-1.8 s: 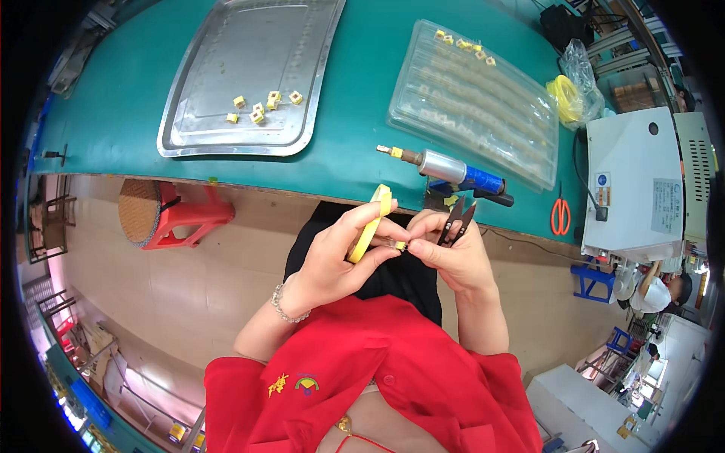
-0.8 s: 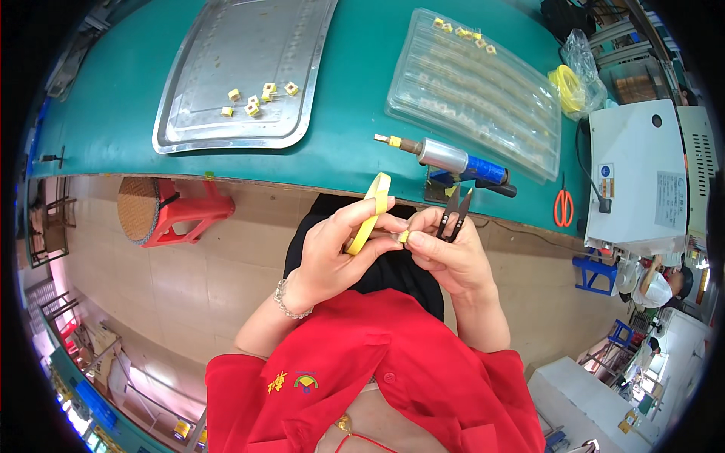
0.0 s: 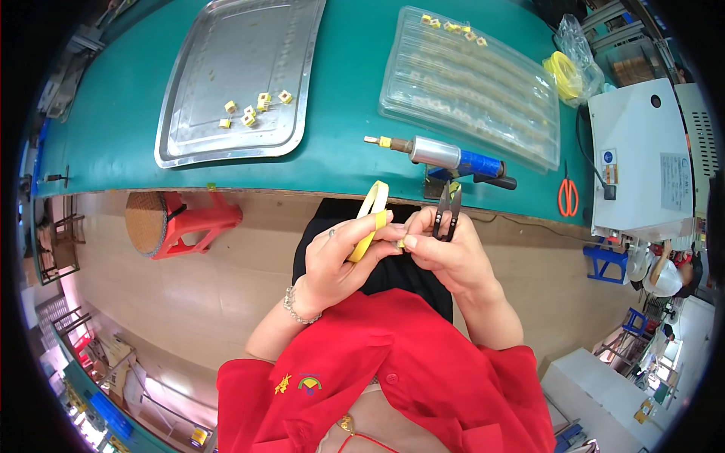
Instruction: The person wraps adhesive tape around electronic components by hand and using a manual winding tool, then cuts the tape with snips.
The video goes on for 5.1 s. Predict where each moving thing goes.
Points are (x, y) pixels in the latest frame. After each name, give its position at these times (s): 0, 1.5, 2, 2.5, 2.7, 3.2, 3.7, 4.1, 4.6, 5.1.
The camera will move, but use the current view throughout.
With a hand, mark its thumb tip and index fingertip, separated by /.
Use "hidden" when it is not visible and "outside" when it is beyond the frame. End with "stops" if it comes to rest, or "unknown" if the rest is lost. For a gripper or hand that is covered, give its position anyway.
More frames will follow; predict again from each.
dark thread snips: (447, 211) (463, 225) (458, 221) (462, 226) (464, 231) (459, 230) (456, 227) (454, 241) (454, 232) (462, 222)
small yellow pinned component: (401, 243) (401, 242) (403, 240) (401, 240) (402, 241) (403, 247) (403, 242) (394, 231) (397, 231) (388, 237)
left hand: (389, 246)/(383, 214) (393, 244)/(385, 192) (389, 241)/(381, 201) (390, 242)/(379, 202) (387, 243)/(377, 206) (389, 248)/(383, 216) (389, 244)/(384, 211) (385, 233)/(375, 191) (388, 249)/(368, 199) (382, 242)/(366, 197)
right hand: (411, 237)/(412, 240) (412, 250)/(415, 238) (407, 246)/(413, 233) (410, 248)/(413, 236) (410, 251)/(413, 240) (410, 256)/(416, 243) (409, 250)/(412, 237) (400, 251)/(403, 222) (400, 244)/(402, 225) (414, 233)/(413, 218)

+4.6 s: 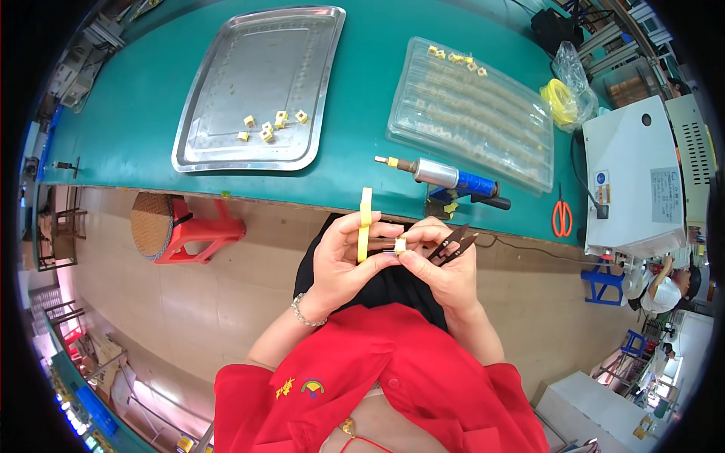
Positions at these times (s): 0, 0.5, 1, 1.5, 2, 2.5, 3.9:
yellow tape roll: (365, 226) (367, 225) (376, 231) (372, 227) (372, 227) (375, 229) (378, 236)
dark thread snips: (452, 246) (459, 237) (457, 239) (459, 241) (460, 245) (457, 246) (461, 264)
small yellow pinned component: (400, 245) (391, 249) (400, 261) (404, 256) (404, 259) (403, 263) (403, 256)
left hand: (391, 261)/(374, 214) (385, 254)/(373, 212) (391, 264)/(387, 227) (392, 261)/(390, 231) (396, 262)/(396, 240) (396, 264)/(398, 247) (394, 262)/(393, 223)
right hand: (402, 256)/(404, 239) (415, 246)/(414, 233) (411, 259)/(414, 248) (416, 256)/(416, 242) (415, 261)/(414, 256) (414, 264)/(414, 263) (411, 265)/(417, 254)

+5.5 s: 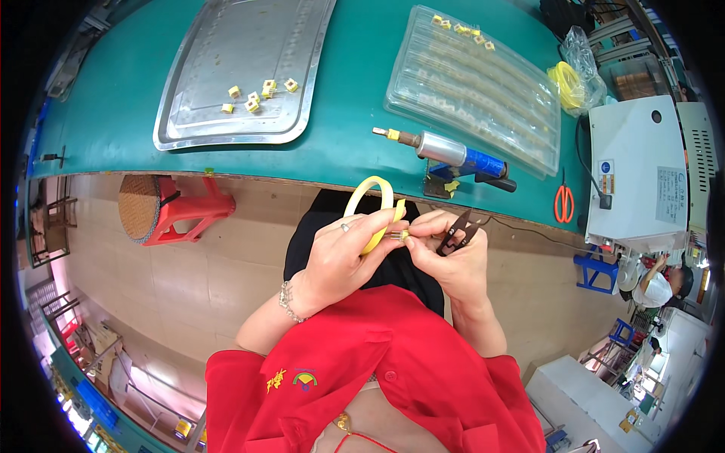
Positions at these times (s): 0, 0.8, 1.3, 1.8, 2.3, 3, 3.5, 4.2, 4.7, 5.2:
yellow tape roll: (369, 212) (336, 125) (334, 122) (348, 126) (368, 224) (379, 207) (379, 210) (375, 206) (375, 196) (377, 189)
dark thread snips: (459, 233) (480, 225) (482, 223) (481, 218) (446, 203) (462, 114) (443, 115) (413, 93) (453, 80) (544, 238)
small yellow pinned component: (404, 234) (365, 135) (369, 133) (383, 137) stops
winding tool's black crank handle: (498, 183) (498, 183) (498, 183) (498, 183) (498, 183) (498, 183) (498, 183) (498, 183) (498, 183) (508, 220)
left hand: (396, 242)/(396, 214) (361, 146)/(348, 108) (357, 145)/(348, 109) (370, 156)/(360, 114) (365, 238)/(382, 211) (374, 232)/(387, 190) (372, 236)/(386, 197) (370, 229)/(382, 195) (365, 219)/(375, 190) (363, 209)/(367, 173)
right hand: (410, 244)/(413, 233) (437, 221)/(436, 215) (441, 220)/(441, 212) (436, 215)/(437, 206) (411, 202)/(397, 196) (412, 114)/(417, 118) (404, 122)/(409, 127) (385, 128)/(398, 131) (432, 96)/(435, 98) (528, 219)/(515, 212)

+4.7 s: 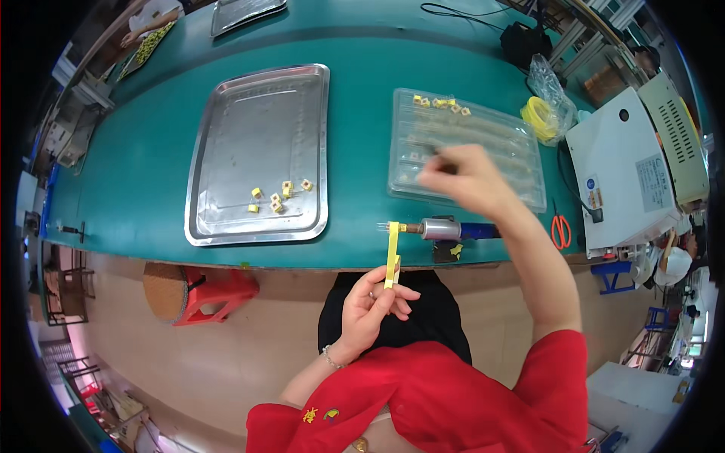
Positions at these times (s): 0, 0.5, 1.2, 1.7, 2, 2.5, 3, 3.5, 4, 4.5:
yellow tape roll: (393, 272) (394, 266) (394, 253) (393, 256) (397, 255) (398, 256) (397, 254) (399, 255) (397, 254) (397, 265)
dark thread snips: (439, 161) (543, 271) (520, 233) (538, 241) (459, 212) (435, 210) (428, 204) (430, 208) (423, 201) (538, 186)
winding tool's black crank handle: (504, 231) (507, 266) (501, 231) (497, 237) stops
left hand: (387, 292)/(392, 266) (385, 284)/(383, 254) (389, 270)/(379, 238) (386, 252)/(364, 220) (397, 240)/(390, 208) (397, 235)/(397, 221) (397, 236)/(395, 220) (398, 239)/(397, 222) (396, 236)/(395, 222) (386, 256)/(374, 220)
right hand: (425, 180)/(428, 179) (525, 260)/(513, 257) (503, 226)/(497, 228) (512, 233)/(513, 228) (430, 228)/(423, 214) (412, 229)/(411, 214) (410, 230)/(405, 220) (411, 229)/(412, 225) (410, 229)/(413, 225) (509, 184)/(499, 174)

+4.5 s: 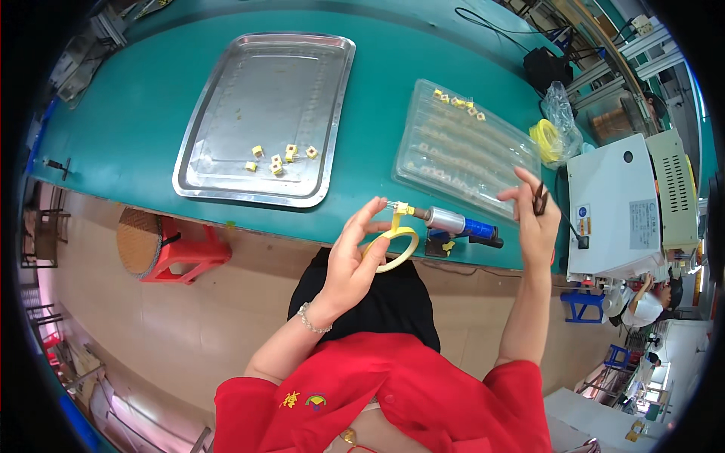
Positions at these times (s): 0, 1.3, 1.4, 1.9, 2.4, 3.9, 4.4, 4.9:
yellow tape roll: (392, 249) (382, 238) (383, 238) (396, 236) (398, 233) (352, 191) (241, 177) (343, 206)
dark thread snips: (539, 199) (537, 272) (540, 224) (506, 236) (518, 259) (386, 209) (519, 188) (486, 117)
small yellow pinned component: (401, 208) (401, 208) (401, 208) (401, 208) (401, 208) (356, 203) (320, 189) (286, 176)
winding tool's black crank handle: (488, 241) (512, 263) (518, 209) (492, 235) (488, 241) stops
left hand: (383, 238)/(377, 199) (379, 253)/(373, 222) (382, 251)/(374, 219) (384, 244)/(380, 218) (387, 228)/(396, 220) (375, 204)/(357, 178) (264, 176)/(243, 157) (362, 221)/(353, 201)
right hand: (513, 192)/(505, 181) (517, 266)/(518, 253) (523, 212)/(525, 201) (487, 228)/(485, 223) (503, 253)/(510, 232) (403, 205)/(382, 190) (501, 170)/(489, 154) (471, 121)/(477, 114)

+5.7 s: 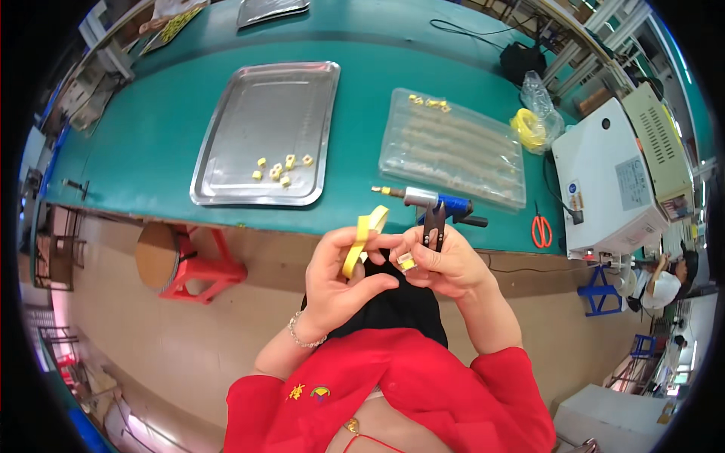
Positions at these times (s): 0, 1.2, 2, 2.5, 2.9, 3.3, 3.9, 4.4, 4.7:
yellow tape roll: (365, 241) (367, 251) (358, 255) (361, 258) stops
dark thread snips: (434, 226) (433, 254) (433, 253) (433, 254) (431, 253) (431, 250) (434, 258) stops
small yellow pinned component: (407, 263) (383, 272) (387, 269) (388, 274) (388, 277) (387, 272) (391, 275) stops
left hand: (392, 281)/(371, 236) (380, 277)/(363, 243) (379, 277)/(362, 255) (378, 278)/(365, 262) (384, 280)/(371, 266) (379, 277)/(365, 254) (384, 279)/(369, 250) (390, 280)/(380, 265) (383, 280)/(370, 259)
right hand: (413, 247)/(397, 253) (394, 273)/(395, 264) (397, 271)/(395, 261) (397, 274)/(396, 268) (397, 277)/(397, 270) stops

